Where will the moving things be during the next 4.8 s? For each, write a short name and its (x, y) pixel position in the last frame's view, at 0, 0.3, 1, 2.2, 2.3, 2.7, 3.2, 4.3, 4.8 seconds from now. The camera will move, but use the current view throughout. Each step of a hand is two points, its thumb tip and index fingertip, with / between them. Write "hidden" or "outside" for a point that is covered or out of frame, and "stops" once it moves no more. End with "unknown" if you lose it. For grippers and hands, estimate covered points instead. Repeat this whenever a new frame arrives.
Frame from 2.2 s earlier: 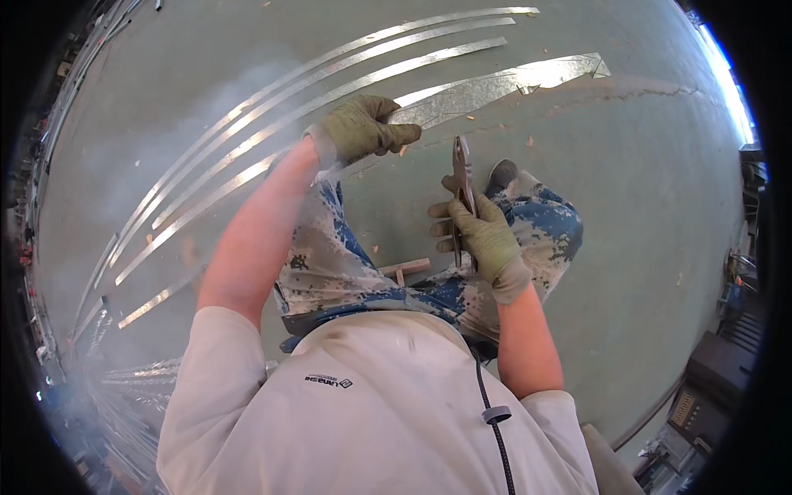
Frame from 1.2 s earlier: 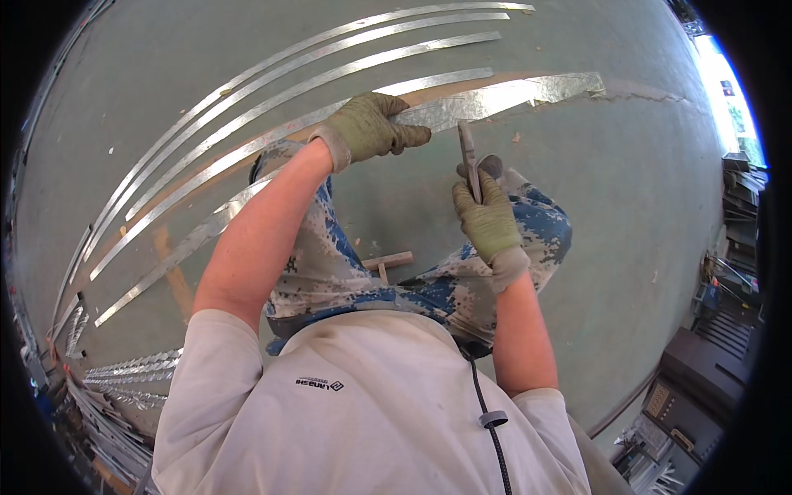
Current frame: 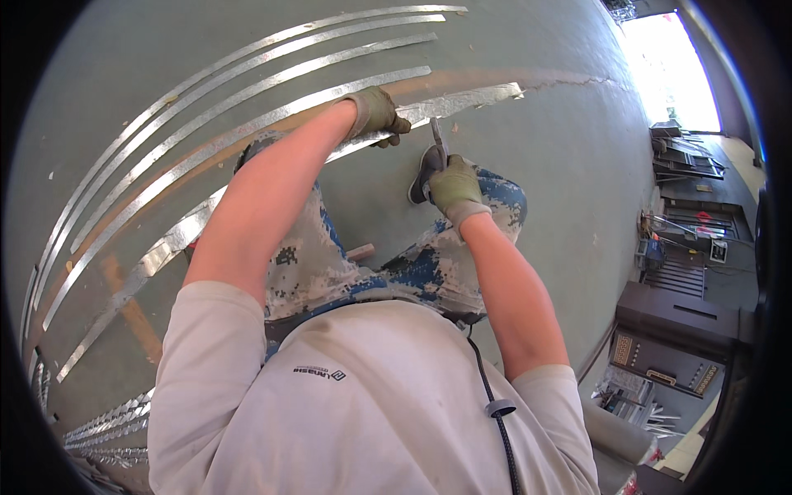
long notched metal strip: (334, 151) (331, 154) (333, 150) (337, 149) (340, 147) (343, 149) (331, 143) (319, 121) (384, 105)
metal pliers: (441, 148) (434, 152) (422, 163) (416, 164) (419, 165) (433, 165) (424, 161) (466, 134) (457, 157)
left hand: (409, 130)/(398, 129) (404, 136)/(395, 140) (406, 127)/(395, 127) (394, 123)/(377, 127) (393, 123)/(376, 128) (385, 130)/(372, 135) (389, 122)/(363, 118) (278, 151)/(252, 143) (372, 118)/(342, 103)
right hand: (440, 171)/(447, 158) (434, 174)/(446, 161) (416, 175)/(415, 170) (410, 174)/(405, 189) (413, 174)/(406, 189) (432, 169)/(417, 189) (421, 168)/(402, 182) (463, 134)/(435, 135) (451, 163)/(435, 161)

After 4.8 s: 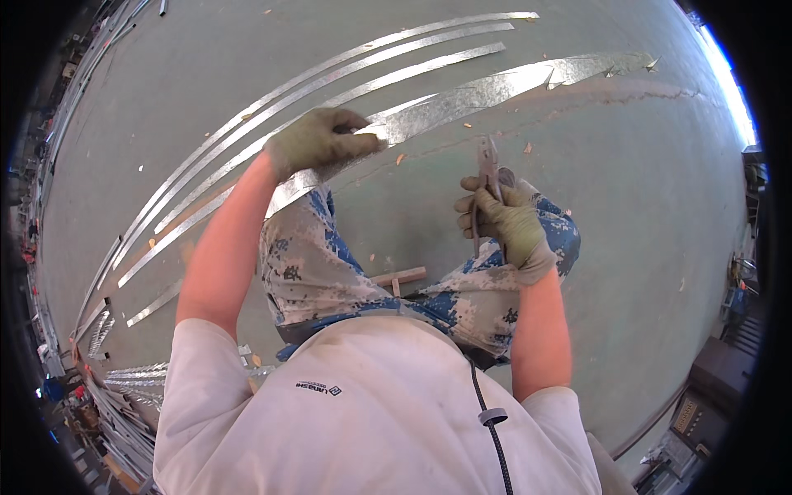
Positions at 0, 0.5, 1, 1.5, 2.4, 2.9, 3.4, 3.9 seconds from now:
long notched metal strip: (398, 126) (412, 131) (410, 130) (411, 133) (409, 144) (400, 150) (399, 155) (393, 152)
metal pliers: (489, 181) (477, 180) (480, 174) (482, 165) (488, 163) (484, 158) (479, 172) (459, 181)
left hand: (378, 143)/(362, 127) (433, 149)/(423, 145) (437, 146)/(426, 143) (435, 149)/(430, 139) (446, 148)/(440, 142) (449, 147)/(441, 143) (446, 136)/(438, 144) (439, 133)/(428, 139)
right hand: (478, 188)/(467, 185) (467, 192)/(462, 188) (469, 185)/(467, 185) (472, 180)/(475, 177) (477, 179)/(484, 181) (483, 179)/(494, 175) (476, 189)/(487, 181) (449, 192)/(450, 189)

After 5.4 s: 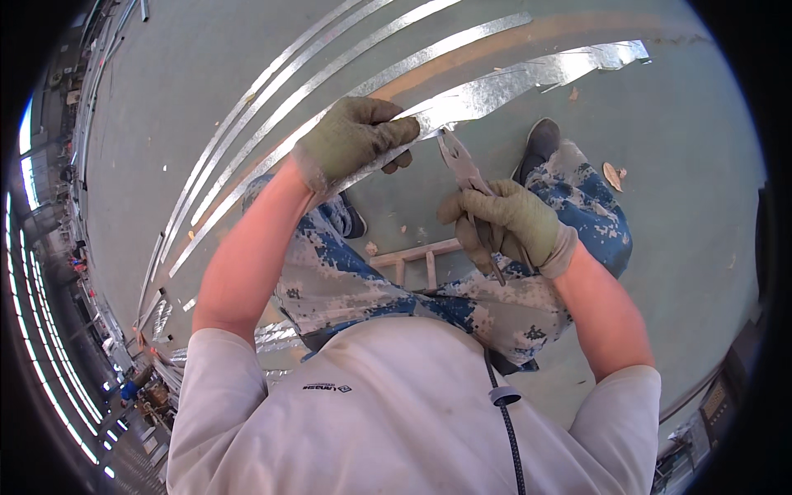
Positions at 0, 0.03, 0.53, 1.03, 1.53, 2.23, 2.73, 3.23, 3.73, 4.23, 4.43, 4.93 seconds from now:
long notched metal strip: (390, 141) (391, 141) (386, 128) (385, 126) (390, 117) (398, 113) (407, 118) (398, 110) (373, 112) (405, 110) (404, 112) (400, 119)
metal pliers: (471, 183) (471, 183) (472, 178) (489, 178) (485, 180) (484, 173) (491, 171) (492, 176) (478, 224) (476, 178) (478, 168) (482, 157)
left hand: (418, 122)/(413, 137) (416, 123)/(412, 138) (412, 111)/(409, 123) (418, 107)/(413, 120) (417, 109)/(412, 124) (418, 112)/(412, 126) (431, 111)/(422, 122) (330, 195)/(316, 143) (346, 176)/(330, 141) (390, 154)/(368, 111) stops
right hand: (464, 195)/(448, 216) (464, 195)/(446, 218) (461, 194)/(439, 196) (479, 191)/(450, 187) (488, 189)/(437, 203) (473, 187)/(443, 197) (469, 183)/(464, 197) (491, 195)/(455, 177) (462, 239)/(459, 208) (465, 203)/(463, 172) (465, 193)/(466, 160) (468, 185)/(474, 154)

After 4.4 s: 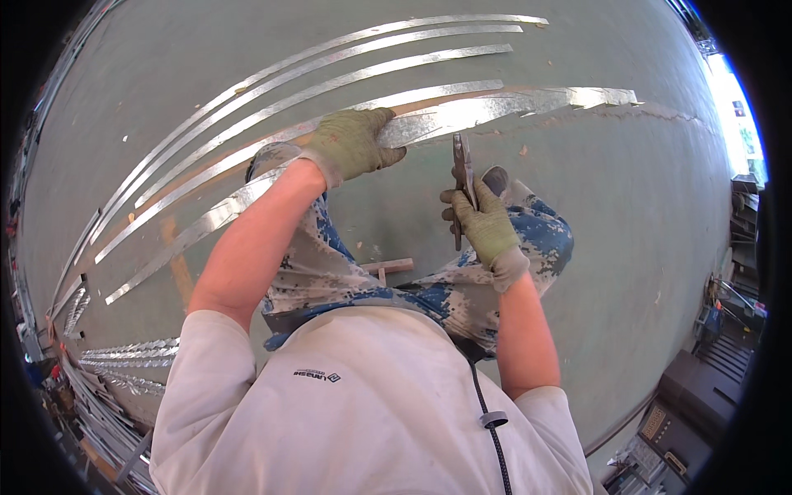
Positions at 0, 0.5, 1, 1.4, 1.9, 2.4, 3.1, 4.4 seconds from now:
long notched metal strip: (421, 125) (415, 129) (411, 135) (399, 147) (392, 150) (384, 152) stops
metal pliers: (464, 178) (465, 173) (466, 175) (469, 175) (472, 169) (468, 170) (448, 190) (433, 181)
left hand: (402, 154)/(386, 122) (407, 155)/(389, 123) (423, 144)/(415, 126) (437, 147)/(428, 148) (439, 147)/(433, 149) (434, 145)/(429, 146) (426, 145)/(419, 146) (419, 139)/(409, 143)
right hand: (453, 194)/(453, 173) (454, 191)/(456, 172) (448, 193)/(449, 196) (449, 196)/(455, 200) (468, 188)/(477, 185) (464, 189)/(479, 180) (438, 204)/(441, 196) (428, 196)/(427, 200)

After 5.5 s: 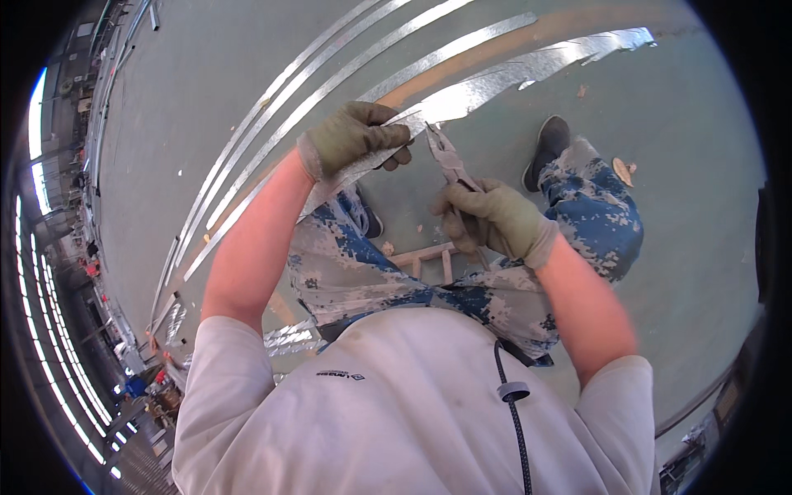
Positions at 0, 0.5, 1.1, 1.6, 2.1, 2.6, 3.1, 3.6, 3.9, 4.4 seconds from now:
long notched metal strip: (386, 139) (397, 135) (382, 136) (388, 93) (406, 123) (389, 141) (380, 148) (378, 149) (380, 150) (365, 156)
metal pliers: (455, 176) (473, 164) (473, 165) (481, 184) (482, 175) (472, 169) (475, 171) (469, 173) (478, 166) (484, 144)
left hand: (412, 132)/(411, 137) (419, 127)/(418, 132) (350, 188)/(345, 134) (335, 184)/(325, 130) (404, 154)/(395, 113) (412, 152)/(404, 114) (415, 151)/(407, 113) (416, 151)/(409, 115) (412, 151)/(412, 114) (419, 142)/(424, 120)
right hand: (452, 187)/(439, 208) (460, 182)/(467, 189) (459, 178)/(461, 184) (468, 195)/(457, 189) (471, 191)/(463, 180) (462, 186)/(461, 176) (460, 185)/(463, 180) (455, 194)/(456, 195) (463, 190)/(468, 190) (491, 174)/(500, 166)

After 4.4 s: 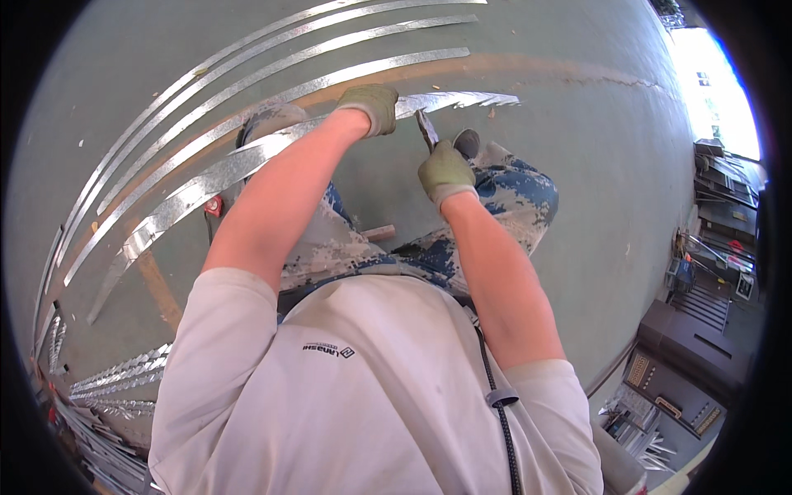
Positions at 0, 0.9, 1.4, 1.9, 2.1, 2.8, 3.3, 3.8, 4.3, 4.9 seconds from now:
long notched metal strip: (322, 129) (326, 123) (325, 120) (322, 124) (317, 129) (316, 128) (330, 113) (359, 96) (341, 112) (331, 123)
metal pliers: (429, 136) (407, 155) (402, 152) (401, 153) (399, 155) (396, 153) (405, 140) (459, 122) (436, 147) (407, 150)
left hand: (382, 123)/(384, 108) (393, 105)/(381, 102) (386, 105)/(375, 100) (378, 107)/(368, 103) (373, 110)/(365, 108) (366, 112)/(358, 113) (317, 141)/(318, 90) (340, 117)/(355, 79) (369, 122)/(368, 90) (364, 127)/(363, 98)
right hand: (433, 159)/(438, 156) (400, 162)/(394, 171) (393, 157)/(388, 163) (393, 160)/(388, 171) (392, 160)/(385, 172) (399, 153)/(378, 167) (403, 145)/(385, 156) (457, 128)/(434, 132) (429, 153)/(417, 157) (402, 156)/(394, 165)

